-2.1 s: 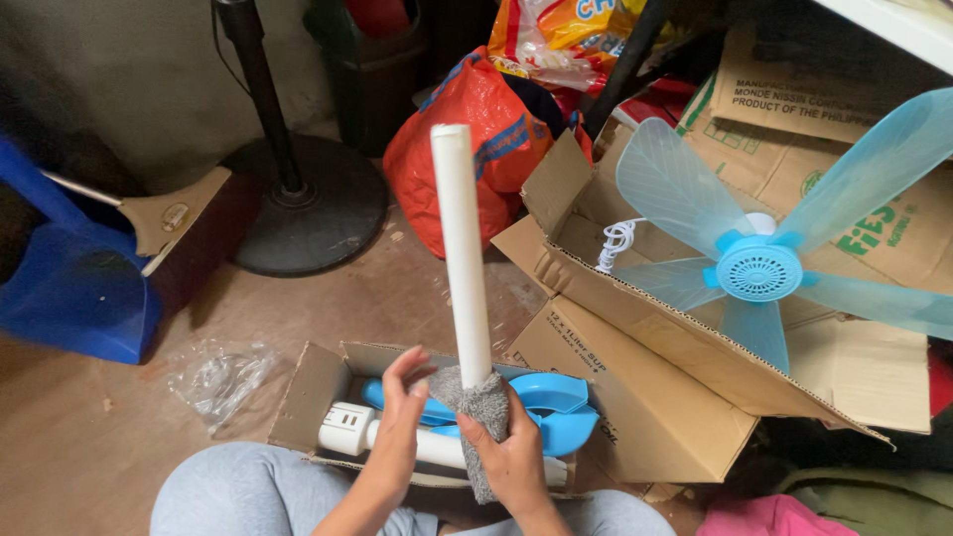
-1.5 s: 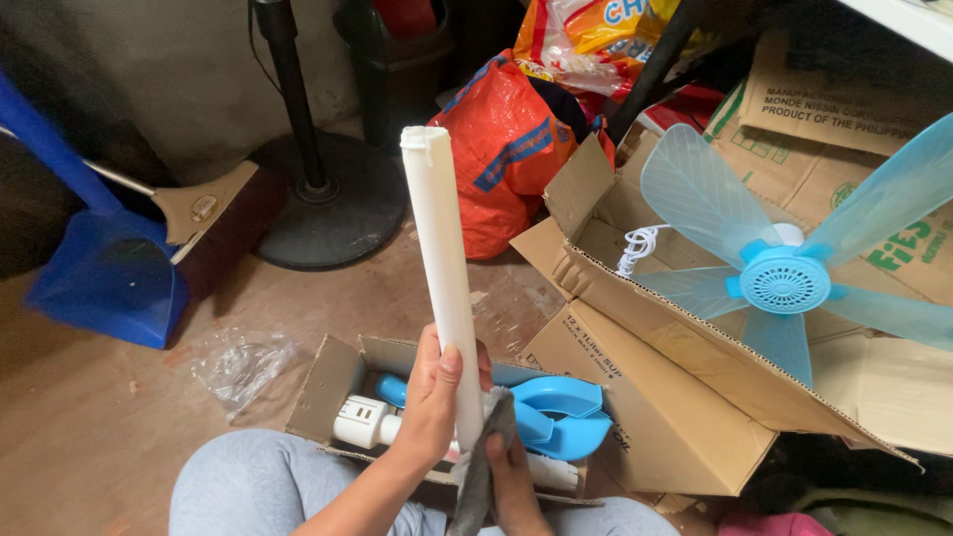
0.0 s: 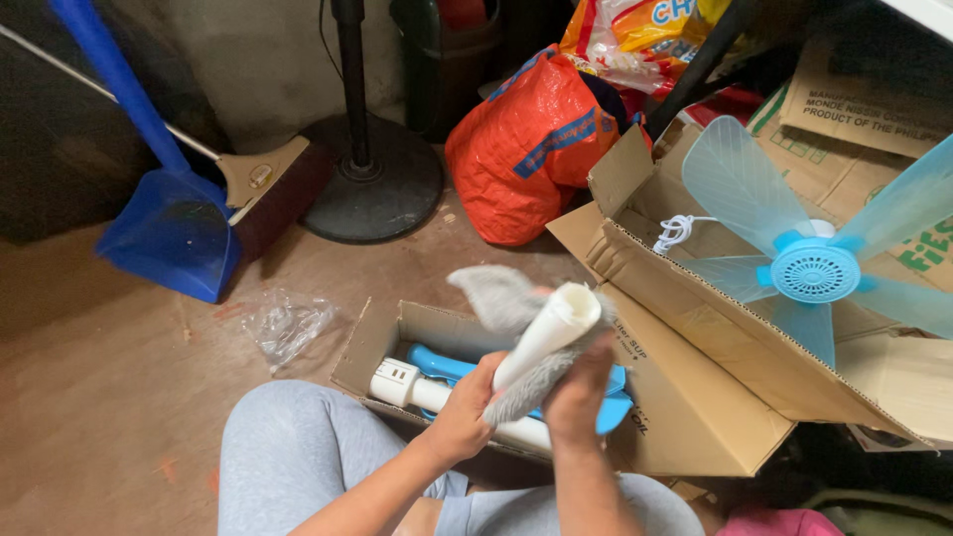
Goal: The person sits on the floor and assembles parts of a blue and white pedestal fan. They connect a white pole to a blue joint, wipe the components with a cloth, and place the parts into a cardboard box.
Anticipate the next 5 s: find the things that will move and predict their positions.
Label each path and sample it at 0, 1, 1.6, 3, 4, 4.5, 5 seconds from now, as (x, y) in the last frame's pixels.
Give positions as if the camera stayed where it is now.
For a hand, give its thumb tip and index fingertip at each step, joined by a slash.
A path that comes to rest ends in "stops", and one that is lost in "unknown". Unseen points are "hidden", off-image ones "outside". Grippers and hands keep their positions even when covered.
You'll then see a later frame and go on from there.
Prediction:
slim white tube with notched end: (542, 342) (553, 367) (579, 357) (624, 380) (589, 286) (573, 293) (510, 340)
white pole with socket head: (439, 399) (439, 399) (439, 399) (464, 370) (463, 399) (429, 409) (396, 472)
grey cloth: (521, 335) (503, 421) (503, 421) (460, 342) (446, 379) (387, 381) (356, 452)
small open cardboard box: (462, 384) (462, 384) (462, 384) (454, 347) (448, 382) (393, 393) (357, 442)
curved blue fan leg: (610, 378) (610, 378) (610, 378) (571, 356) (553, 364) (516, 372) (495, 413)
curved blue fan leg: (612, 412) (612, 412) (612, 412) (563, 395) (563, 413) (522, 426) (513, 478)
curved blue fan leg: (450, 368) (450, 368) (450, 368) (506, 351) (497, 373) (452, 379) (429, 433)
left hand: (514, 388)/(519, 352) (517, 390)/(518, 347) (505, 386)/(506, 343) (421, 374)/(437, 375) (412, 435)/(432, 424) (335, 451)/(367, 430) outside/(332, 535)
right hand: (603, 338)/(549, 301) (522, 361)/(535, 335) (570, 316)/(592, 284) (588, 328)/(615, 296) (571, 283)/(592, 266) (558, 308)/(572, 284) (518, 353)/(509, 333)

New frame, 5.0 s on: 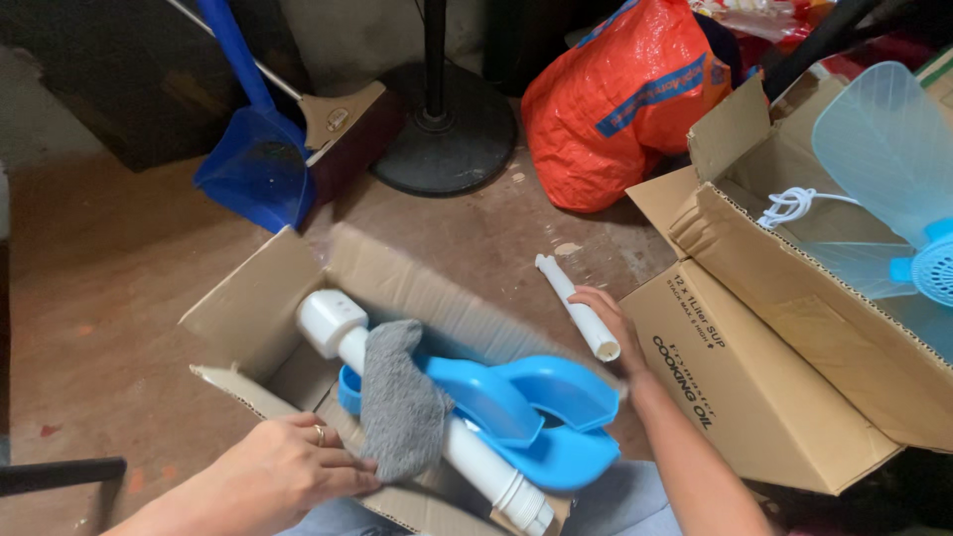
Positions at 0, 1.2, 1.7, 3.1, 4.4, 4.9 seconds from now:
slim white tube with notched end: (578, 308) (542, 318) stops
white pole with socket head: (439, 429) (428, 454) (461, 449) (447, 487) (653, 486) (615, 269)
grey cloth: (401, 402) (382, 416) (413, 429) (368, 478) stops
small open cardboard box: (402, 395) (382, 418) (410, 418) (378, 441) (413, 427) (402, 444)
curved blue fan leg: (551, 386) (524, 401) (557, 391) (539, 409) (533, 453) (533, 453)
curved blue fan leg: (563, 457) (547, 472) (583, 451) (550, 464) stops
curved blue fan leg: (476, 395) (458, 420) (491, 413) (487, 439) (444, 483) (444, 483)
left hand: (331, 493)/(372, 480) (382, 528)/(395, 481) (435, 530)/(446, 499) (455, 447)/(491, 401) (442, 376)/(466, 367) (439, 408)/(472, 399)
right hand: (579, 321)/(572, 299) (587, 337)/(567, 344) (603, 373)/(579, 354) (513, 525)/(517, 496) outside/(860, 495) (704, 370)/(715, 329)

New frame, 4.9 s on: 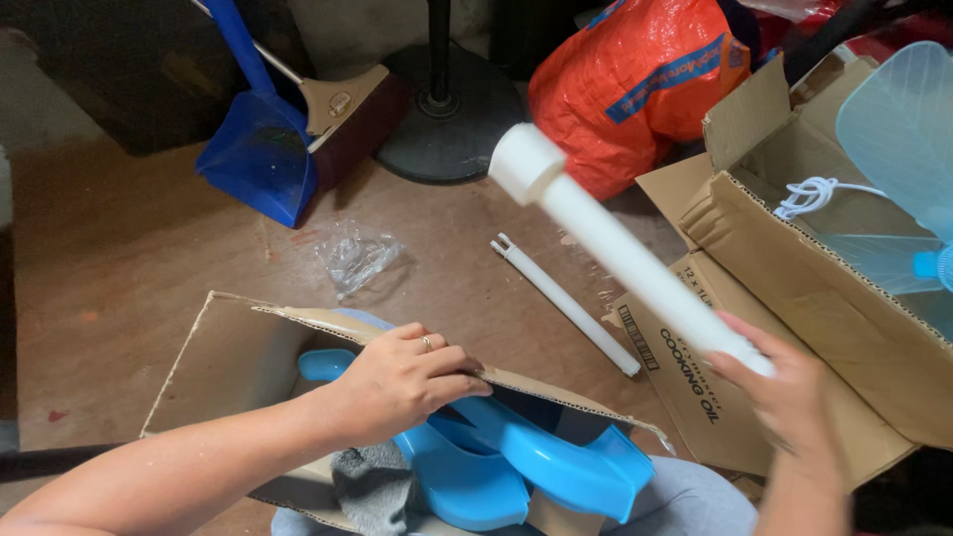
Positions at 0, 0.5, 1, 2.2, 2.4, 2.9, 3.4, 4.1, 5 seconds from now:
white pole with socket head: (628, 259) (538, 294) (540, 311) (501, 343) stops
curved blue fan leg: (548, 459) (548, 459) (548, 459) (605, 446) (706, 440) (606, 246) (558, 310) (531, 332) (531, 332)
curved blue fan leg: (465, 433) (465, 433) (465, 433) (465, 433) (465, 433) (465, 433) (465, 433) (563, 448) (632, 452)
left hand: (447, 396)/(482, 388) (447, 391)/(482, 381) (449, 382)/(484, 375) (446, 372)/(487, 367) (445, 377)/(488, 369) (444, 381)/(485, 379) stops
right hand: (718, 364)/(729, 322) (597, 350)/(602, 326) (596, 371)/(602, 345) (718, 508)/(710, 441) (840, 481)/(824, 409) (677, 309)/(671, 294) (615, 338)/(612, 330) (616, 473)/(613, 443) (783, 525)/(732, 454)

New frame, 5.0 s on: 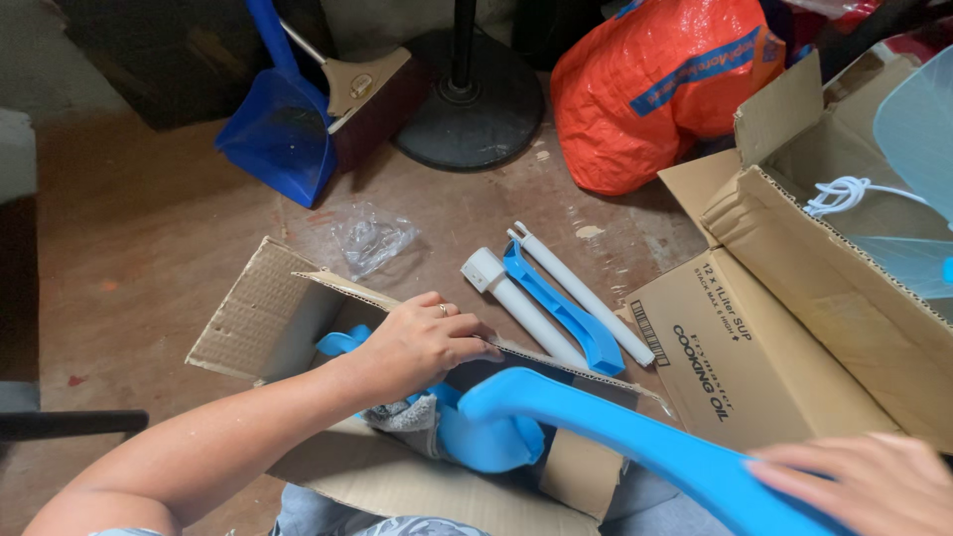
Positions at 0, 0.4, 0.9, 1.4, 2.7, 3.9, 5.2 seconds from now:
curved blue fan leg: (640, 439) (609, 265) (556, 298) (547, 287) stops
curved blue fan leg: (474, 435) (474, 435) (474, 435) (474, 435) (678, 437) (584, 285) (584, 283)
left hand: (457, 360)/(494, 357) (461, 377)/(495, 372) (466, 370)/(496, 364) (483, 358)/(537, 331) (510, 373)/(582, 364) (513, 352)/(575, 341) (518, 360)/(581, 346)
right hand: (788, 515)/(740, 445) (661, 353)/(668, 298) (589, 355)/(590, 313) (592, 373)/(590, 349) (841, 530)/(796, 488) (613, 340)/(610, 301) (409, 422)/(415, 392)

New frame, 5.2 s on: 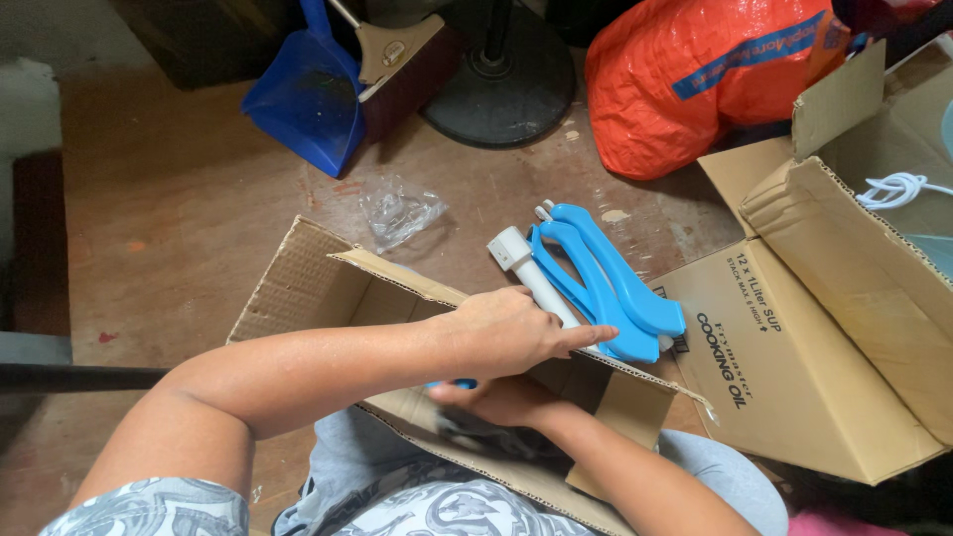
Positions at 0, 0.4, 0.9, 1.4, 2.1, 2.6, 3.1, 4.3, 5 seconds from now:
grey cloth: (474, 429) (474, 429) (474, 429) (474, 429) (474, 429) (439, 405) (435, 399) (653, 185) (585, 232)
small open cardboard box: (469, 384) (469, 384) (463, 385) (472, 376) (476, 376) (475, 382) (463, 384) (479, 330) (463, 299)
blue cylindrical joint: (456, 384) (496, 405) (671, 310) (576, 300) stops
left hand: (546, 343)/(613, 332) (547, 357)/(610, 331) (542, 359)/(608, 345) (540, 346)/(605, 335) (553, 357)/(608, 334) (543, 356)/(606, 340) (543, 355)/(608, 341) (549, 391)/(649, 431) (546, 389)/(616, 407)
right hand: (433, 397)/(439, 368) (511, 433)/(492, 391) (679, 361)/(675, 274) (576, 318)/(574, 276) (516, 449)/(481, 421) (422, 381)/(421, 352) (421, 405)/(426, 385) (706, 89)/(734, 97) (615, 268)/(623, 262)

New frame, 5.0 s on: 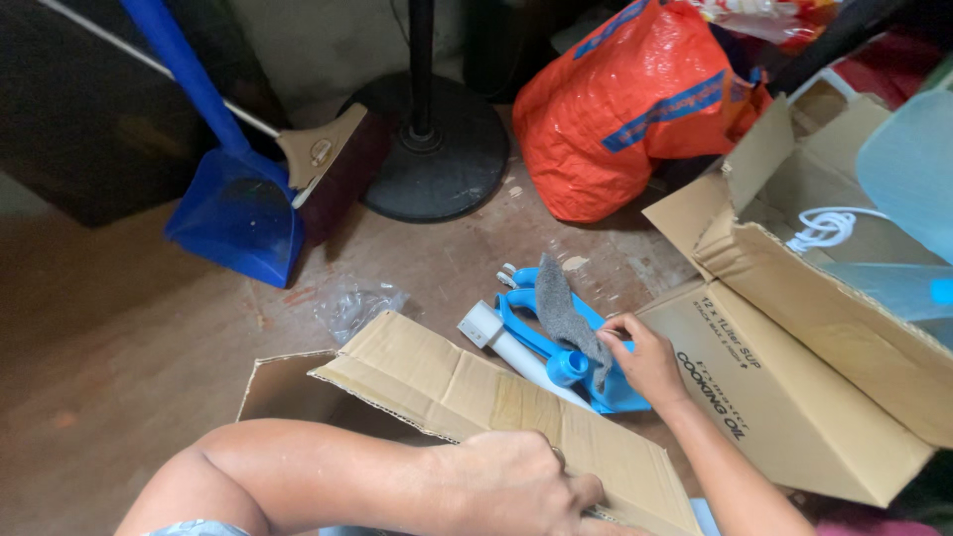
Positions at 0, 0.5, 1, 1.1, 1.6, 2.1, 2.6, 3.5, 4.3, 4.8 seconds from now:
grey cloth: (567, 313) (597, 324) (597, 324) (597, 324) (597, 324) (597, 324) (597, 324) (573, 320) (553, 501) (542, 483)
small open cardboard box: (462, 439) (496, 496) (519, 524) (528, 518) (487, 452) (492, 445) (482, 454) stops
small round beige piece: hidden hidden hidden hidden hidden hidden (583, 349) (548, 354) (536, 348) (553, 361)
left hand: (564, 518)/(640, 528) (563, 525)/(645, 533) (548, 463)/(611, 450) (546, 461)/(608, 452) (547, 475)/(576, 446) (594, 480)/(603, 432) (549, 358)/(548, 338) (542, 352)/(542, 343) (531, 347)/(540, 333) (544, 362)/(551, 348)
right hand: (600, 334)/(607, 326) (618, 326)/(604, 312) (616, 367)/(596, 359) (607, 370)/(589, 363) (594, 338)/(578, 326) (563, 325)/(552, 314) (581, 344)/(576, 328) (584, 358)/(596, 329) (580, 452)/(564, 445) (562, 373)/(565, 353)

